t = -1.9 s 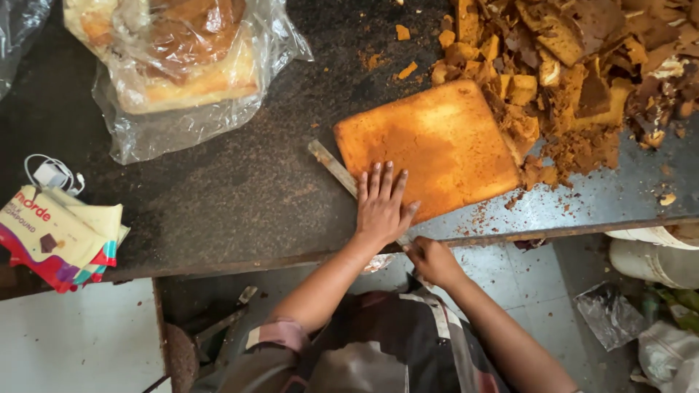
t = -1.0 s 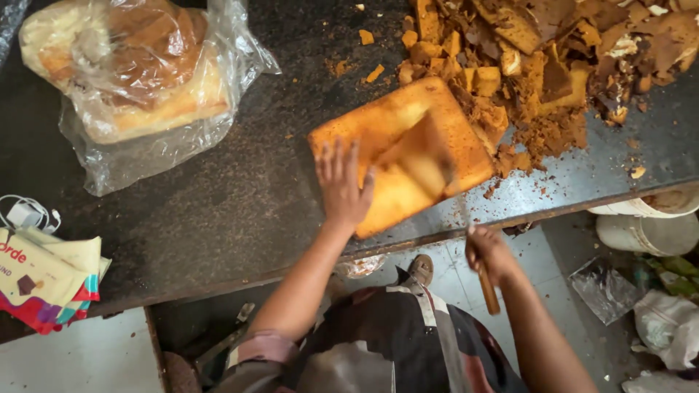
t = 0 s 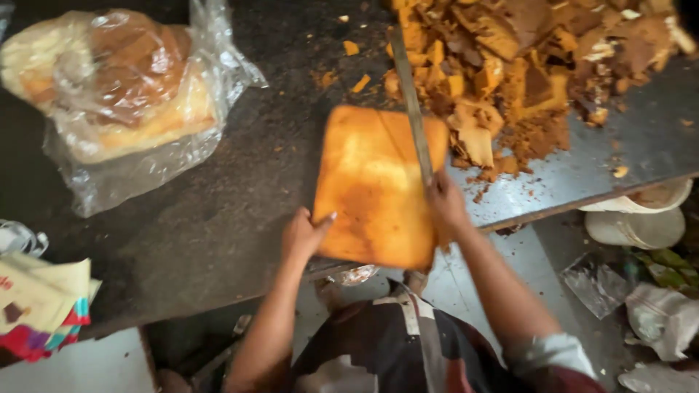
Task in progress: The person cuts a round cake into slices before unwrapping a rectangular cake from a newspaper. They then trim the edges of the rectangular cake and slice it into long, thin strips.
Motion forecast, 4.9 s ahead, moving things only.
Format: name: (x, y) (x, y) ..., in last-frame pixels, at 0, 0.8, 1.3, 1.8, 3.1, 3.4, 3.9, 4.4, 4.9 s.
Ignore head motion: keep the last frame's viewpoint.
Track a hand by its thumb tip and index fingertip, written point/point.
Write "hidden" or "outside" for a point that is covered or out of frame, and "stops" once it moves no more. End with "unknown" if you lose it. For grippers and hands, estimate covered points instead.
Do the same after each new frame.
rectangular sponge cake: (379, 188) (350, 178) (344, 172) (356, 173) (365, 157) (358, 158) (361, 160) (354, 168) (350, 167)
long knife with wooden handle: (419, 140) (401, 228) (381, 225) (402, 216) (401, 202) (410, 245) (390, 222) (389, 218) (334, 216)
left hand: (331, 216)/(308, 216) (367, 222)/(343, 190) (362, 219)/(338, 189) (366, 219)/(342, 190) (405, 217)/(388, 185) (400, 217)/(379, 185) (371, 209)/(344, 183) (350, 210)/(321, 183) (293, 204)/(283, 188)
right hand: (429, 182)/(432, 184) (429, 265)/(439, 278) (412, 263)/(425, 271) (430, 259)/(437, 271) (428, 241)/(438, 249) (437, 271)/(447, 281) (416, 255)/(427, 264) (416, 261)/(423, 274) (372, 248)/(383, 258)

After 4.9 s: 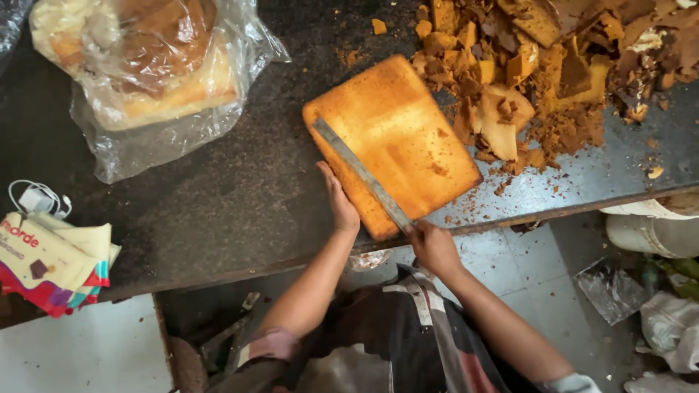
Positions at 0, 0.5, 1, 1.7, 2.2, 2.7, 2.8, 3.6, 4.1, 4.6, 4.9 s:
rectangular sponge cake: (392, 146) (394, 147) (387, 151) (389, 153) (331, 182) (319, 145) (340, 160) (331, 171) (338, 169) (344, 173) (358, 173)
long knife with wooden handle: (379, 192) (367, 207) (476, 182) (498, 137) (498, 137) (498, 137) (498, 137) (498, 137) (468, 133) (461, 148) (426, 154)
left hand: (332, 179)/(322, 163) (334, 175)/(321, 166) (336, 165)/(329, 163) (343, 171)/(353, 171) (263, 187)/(290, 187) (237, 153)/(252, 127) (277, 151)/(254, 134) (282, 188)/(274, 179) (394, 169)/(363, 150) (315, 150)/(279, 129) (399, 126)/(385, 97)
right hand: (410, 231)/(419, 242) (403, 247)/(414, 253) (491, 219)/(500, 230) (428, 148)/(445, 121) (369, 179)/(380, 153) (408, 112)/(405, 103) (438, 112)/(438, 102) (347, 151)/(360, 131) (494, 180)/(513, 165) (466, 204)/(470, 195) (434, 180)/(431, 155)

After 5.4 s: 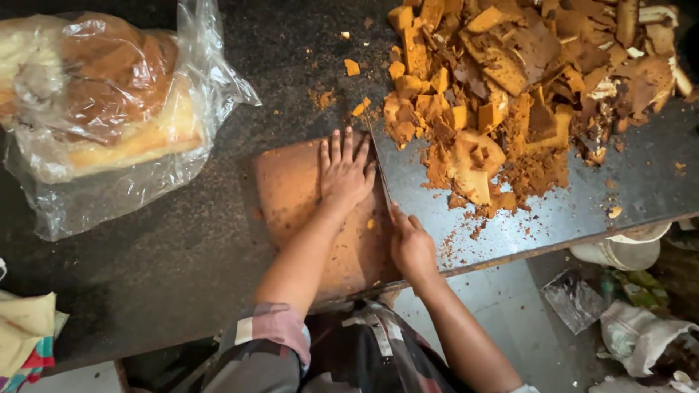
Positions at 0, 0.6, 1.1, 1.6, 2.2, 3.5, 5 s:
rectangular sponge cake: (325, 215) (330, 218) (342, 218) (345, 220) (340, 219) (338, 228) (345, 226)
long knife with wooden handle: (387, 196) (404, 220) (416, 240) (413, 245) (416, 215) (423, 251) (412, 261)
long cake edge strip: hidden hidden (392, 172) (401, 193) (440, 163) stops
left hand: (373, 162)/(365, 133) (381, 186)/(372, 156) (405, 243)/(395, 211) (409, 249)/(401, 216) (396, 245)/(385, 212) (401, 254)/(390, 221) (404, 261)/(393, 225)
right hand: (398, 227)/(392, 200) (412, 253)/(405, 226) (432, 298)/(424, 269) (434, 319)/(430, 297) (413, 247)/(408, 218) (428, 293)/(421, 266) (427, 324)/(424, 298)

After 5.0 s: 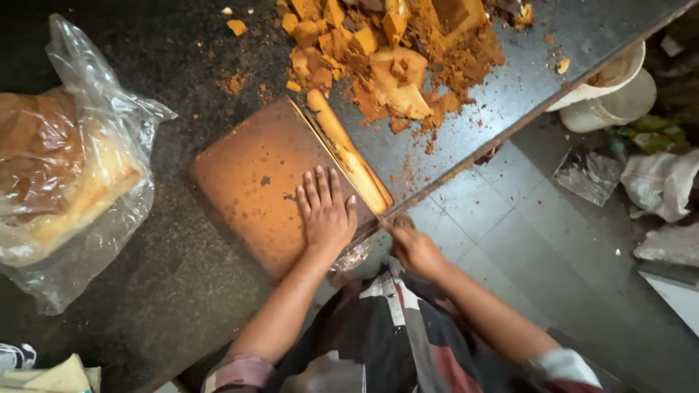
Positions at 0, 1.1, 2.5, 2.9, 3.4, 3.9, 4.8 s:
rectangular sponge cake: (282, 186) (259, 214) (262, 191) (259, 189) (260, 195) (259, 200) (258, 203)
long knife with wooden handle: (355, 194) (304, 120) (353, 179) (357, 183) (371, 181) (340, 178) (335, 172)
left hand: (351, 197)/(329, 168) (223, 248)/(177, 254) (318, 155)/(293, 128) (315, 155)/(290, 128) (316, 158)/(291, 130) (311, 159)/(283, 135) (309, 159)/(285, 136)
right hand: (402, 248)/(390, 225) (334, 161)/(338, 152) (388, 213)/(377, 195) (389, 214)/(381, 198) (409, 224)/(401, 207) (384, 229)/(372, 202) (376, 215)/(361, 191)

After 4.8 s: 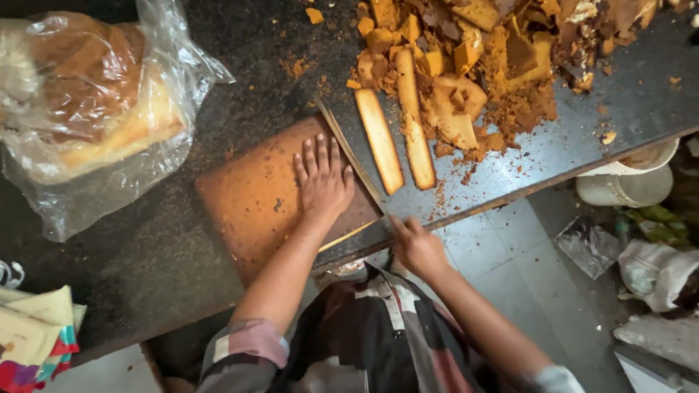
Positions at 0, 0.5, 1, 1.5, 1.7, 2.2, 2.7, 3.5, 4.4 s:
rectangular sponge cake: (288, 195) (283, 198) (290, 185) (299, 199) (291, 206) (308, 189) (312, 186) (313, 189) (314, 181)
long knife with wooden handle: (369, 186) (355, 173) (412, 197) (386, 116) (350, 114) (364, 149) (361, 146) (377, 180) (385, 200)
short pale cake edge strip: (379, 140) (379, 140) (394, 116) stops
broken brown cake crust strip: hidden hidden hidden hidden hidden hidden hidden (359, 119) (381, 159)
thin cake sliver: hidden (339, 136) (381, 115) (376, 102) stops
left hand: (348, 167)/(331, 138) (347, 167)/(329, 139) (333, 124)/(310, 106) (330, 189)/(309, 165) (243, 231)/(196, 242) (338, 141)/(321, 111) (350, 133)/(339, 106) (365, 156)/(353, 127) (377, 243)/(375, 189)
right hand: (398, 238)/(390, 211) (388, 220)/(380, 200) (429, 242)/(428, 233) (400, 162)/(401, 157) (374, 158)/(375, 152) (375, 187)/(374, 167) (377, 187)/(374, 169) (399, 222)/(392, 201) (408, 246)/(407, 236)

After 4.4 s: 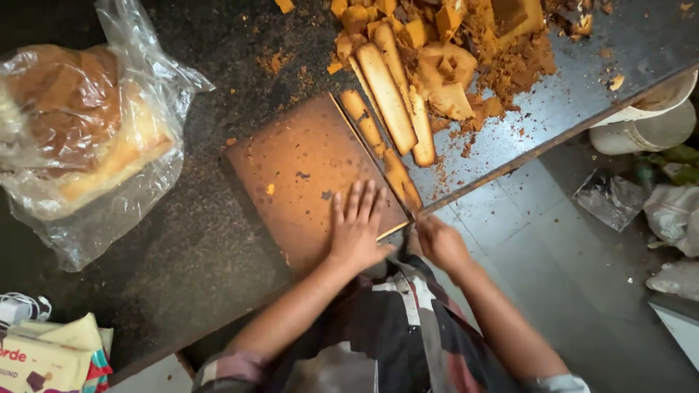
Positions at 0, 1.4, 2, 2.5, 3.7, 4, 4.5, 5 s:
long knife with wooden handle: (390, 191) (376, 184) (397, 216) (392, 187) (391, 182) (385, 183) (384, 180) (382, 174)
broken brown cake crust strip: (380, 150) (359, 123) stops
wide pale cake edge strip: hidden hidden hidden (399, 159) (388, 137) stops
left hand: (388, 235)/(377, 181) (380, 203)/(358, 167) (380, 201)/(375, 168) (371, 184)/(351, 155) (344, 132)/(323, 109) (341, 128)/(322, 104) stops
right hand: (421, 234)/(417, 224) (411, 237)/(401, 216) (439, 273)/(428, 251) (422, 239)/(414, 214) (425, 228)/(417, 209) (416, 233)/(406, 211) (422, 235)/(411, 210) (421, 225)/(409, 201)

